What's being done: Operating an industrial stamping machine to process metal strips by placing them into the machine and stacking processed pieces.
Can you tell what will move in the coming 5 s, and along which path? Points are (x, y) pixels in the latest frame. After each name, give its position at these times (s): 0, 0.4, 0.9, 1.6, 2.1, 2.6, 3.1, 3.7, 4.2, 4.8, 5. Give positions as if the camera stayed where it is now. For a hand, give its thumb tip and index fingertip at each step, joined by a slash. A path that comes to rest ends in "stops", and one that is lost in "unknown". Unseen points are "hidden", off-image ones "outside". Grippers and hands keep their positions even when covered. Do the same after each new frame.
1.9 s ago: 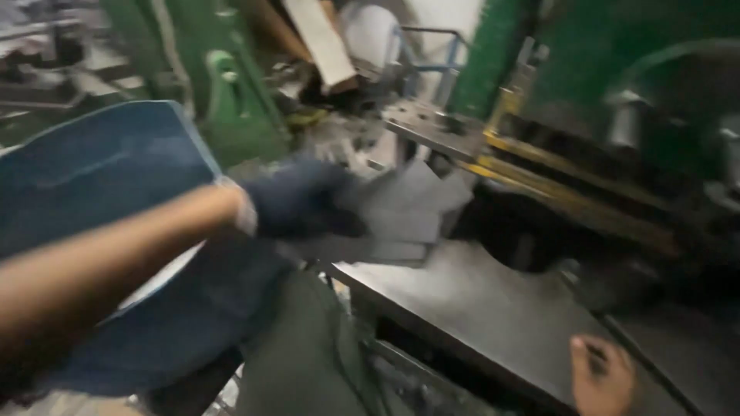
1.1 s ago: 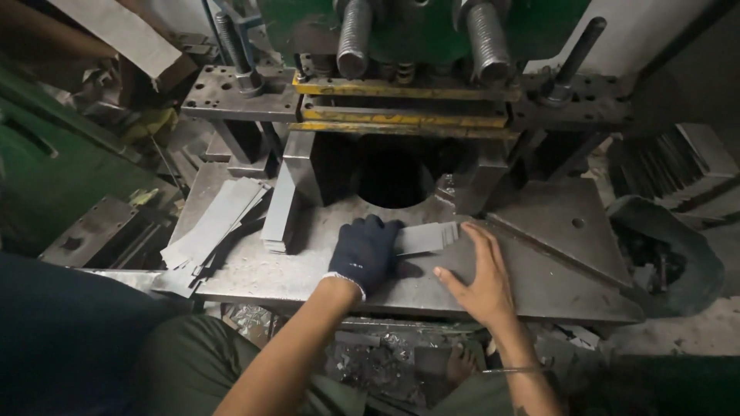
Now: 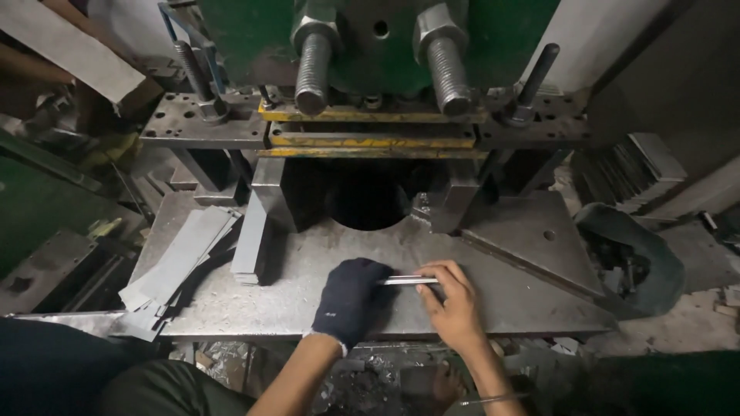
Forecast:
bunch of grey metal strips: (393, 280) (364, 297) (226, 207) (242, 211) (235, 208) (180, 217) (280, 268) (256, 256) (268, 262) stops
grey metal strip: hidden hidden hidden hidden hidden hidden hidden (318, 153) (345, 147) (354, 152) (350, 152)
left hand: (389, 290)/(391, 272) (347, 314)/(350, 297) (213, 214)/(228, 217) (253, 216)/(247, 212) (241, 210)/(220, 210) (178, 220)/(206, 222) (282, 269)/(290, 262) (271, 249)/(273, 261) (281, 257)/(287, 264) (272, 252)/(287, 249) (278, 258)/(288, 254)
right hand: (421, 289)/(418, 272) (431, 277)/(440, 253) (437, 268)/(439, 255) (434, 267)/(435, 255) (434, 267)/(436, 254) (430, 269)/(435, 256) (350, 272)/(333, 270) (395, 183)/(397, 184) (398, 164)/(402, 165) stops

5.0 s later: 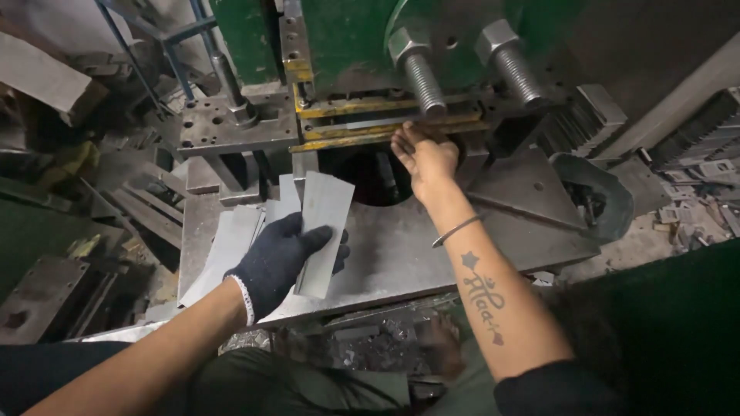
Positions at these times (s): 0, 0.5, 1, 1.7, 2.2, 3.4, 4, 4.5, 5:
bunch of grey metal strips: (321, 235) (315, 237) (313, 236) (320, 241) (306, 237) (313, 232) (318, 231) (319, 227) (296, 224)
grey metal strip: (391, 121) (395, 122) (394, 176) (393, 247) (383, 245) (383, 245) (383, 245) (383, 245) hidden
grey metal strip: hidden hidden hidden hidden (359, 173) (388, 115) (398, 185) (406, 245) (376, 242)
left hand: (334, 232)/(335, 228) (320, 232)/(326, 232) (315, 233)/(324, 231) (337, 248)/(318, 237) (315, 213)/(316, 227) (311, 223)/(322, 226) (333, 229)/(332, 228) (343, 233)/(314, 223) (317, 200)/(314, 221)
right hand: (408, 126)/(410, 128) (408, 126)/(414, 130) (414, 130)/(417, 129) (407, 254)/(407, 257) (383, 185)/(394, 189) (408, 119)/(415, 124) (419, 122)/(421, 120) (407, 241)/(409, 248) (369, 199)/(375, 207)

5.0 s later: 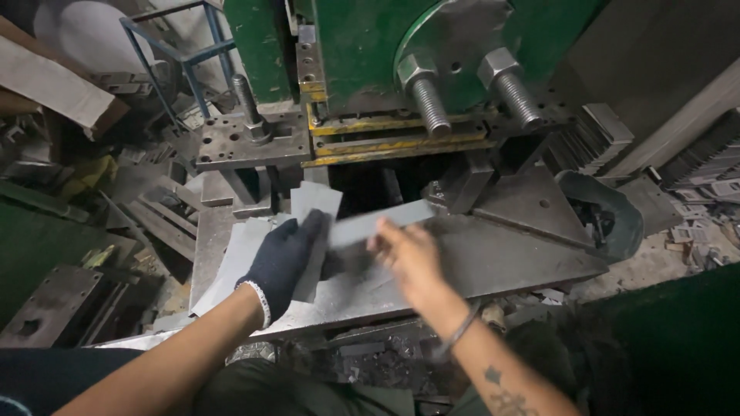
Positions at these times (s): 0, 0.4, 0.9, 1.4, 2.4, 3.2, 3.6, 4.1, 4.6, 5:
bunch of grey metal strips: (310, 240) (312, 240) (323, 231) (324, 232) (326, 229) (319, 230) (332, 241) (319, 238) stops
grey metal strip: (382, 223) (395, 143) (393, 136) (391, 133) hidden (405, 213) (403, 255) stops
left hand: (330, 218)/(327, 237) (309, 224)/(324, 231) (344, 229)/(326, 233) (328, 227)/(326, 231) (337, 229)/(324, 232) (330, 232)/(318, 228) (357, 249)/(323, 232) (317, 224)/(324, 236) stops
right hand: (379, 217)/(385, 225) (403, 151)/(403, 150) (408, 138)/(414, 144) (410, 134)/(418, 143) (420, 143)/(421, 135) (410, 222)/(409, 229) (388, 248)/(390, 253) (416, 149)/(423, 152) (410, 145)/(425, 142) (418, 141)/(431, 140)

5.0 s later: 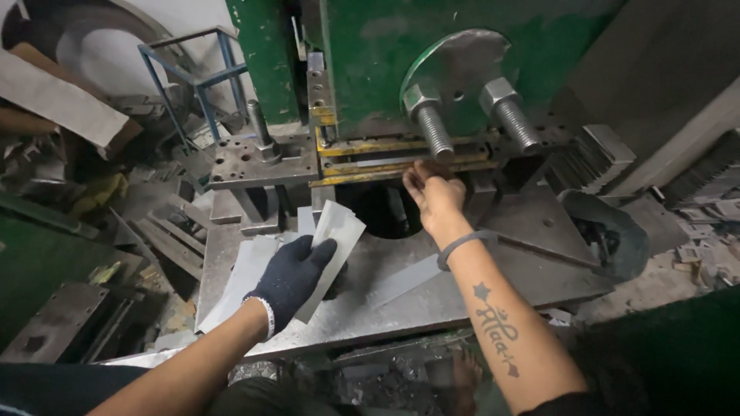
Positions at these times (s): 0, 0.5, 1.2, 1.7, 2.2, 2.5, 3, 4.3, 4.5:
grey metal strip: (399, 161) (401, 162) (406, 167) (410, 295) (406, 296) (406, 296) (406, 296) hidden hidden
grey metal strip: hidden hidden hidden hidden (402, 204) (396, 167) (400, 164) (426, 291) (412, 293)
left hand: (330, 249)/(337, 262) (326, 251)/(333, 261) (332, 253)/(323, 253) (339, 265)/(332, 264) (324, 247)/(328, 256) (329, 248)/(335, 256) (330, 250)/(338, 263) (351, 270)/(327, 262) (349, 273)/(334, 272)
right hand: (421, 170)/(434, 169) (422, 163)/(433, 169) (432, 176)/(437, 176) (417, 292)/(414, 295) (411, 206)/(421, 214) (413, 178)/(415, 173) (420, 168)/(425, 171) (433, 290)/(432, 292) (424, 297)/(422, 299)

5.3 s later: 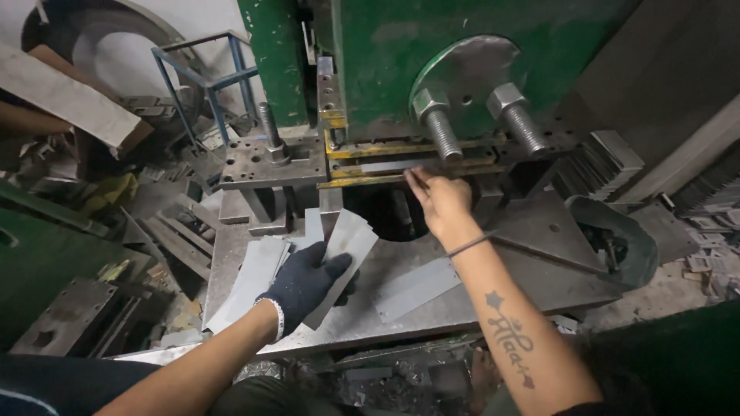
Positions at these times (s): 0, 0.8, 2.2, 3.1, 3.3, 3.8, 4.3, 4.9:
grey metal strip: (405, 165) (410, 166) (420, 288) (420, 288) (420, 288) (420, 288) (420, 288) hidden
grey metal strip: hidden hidden hidden (408, 162) (412, 161) (413, 160) (415, 213) (417, 289)
left hand: (345, 258)/(351, 263) (348, 258)/(348, 265) (356, 282)/(351, 271) (347, 248)/(341, 253) (348, 248)/(343, 256) (340, 247)/(350, 258) (336, 254)/(342, 260) (351, 265)/(346, 266)
right hand: (425, 173)/(428, 171) (426, 169)/(435, 171) (405, 290)/(401, 292) (426, 176)/(430, 168) (436, 177)/(436, 167) (432, 173)/(437, 167) (437, 167)/(442, 165) (417, 285)/(415, 284)

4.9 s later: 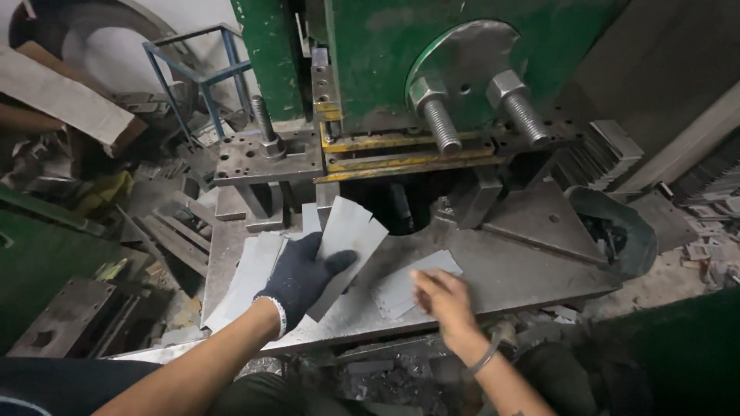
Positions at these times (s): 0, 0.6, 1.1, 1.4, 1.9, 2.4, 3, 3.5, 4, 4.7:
bunch of grey metal strips: (342, 254) (331, 245) (334, 248) (334, 252) (337, 251) (333, 251) (350, 267) (334, 253) stops
grey metal strip: hidden (412, 160) (404, 155) (405, 156) (409, 171) (415, 188) (416, 279) stops
left hand: (348, 258)/(344, 260) (335, 237)/(341, 246) (348, 238)/(350, 246) (338, 240)/(348, 251) (338, 247)/(351, 242) (343, 248)/(337, 247) (355, 270)/(348, 260) (353, 248)/(343, 243) (359, 248)/(349, 247) (356, 246)/(350, 248)
right hand: (416, 278)/(413, 277) (429, 168)/(436, 168) (428, 160)/(434, 162) (428, 157)/(436, 163) (431, 162)/(437, 160) (433, 197)/(433, 195) (383, 278)/(380, 278) (427, 168)/(434, 164) stops

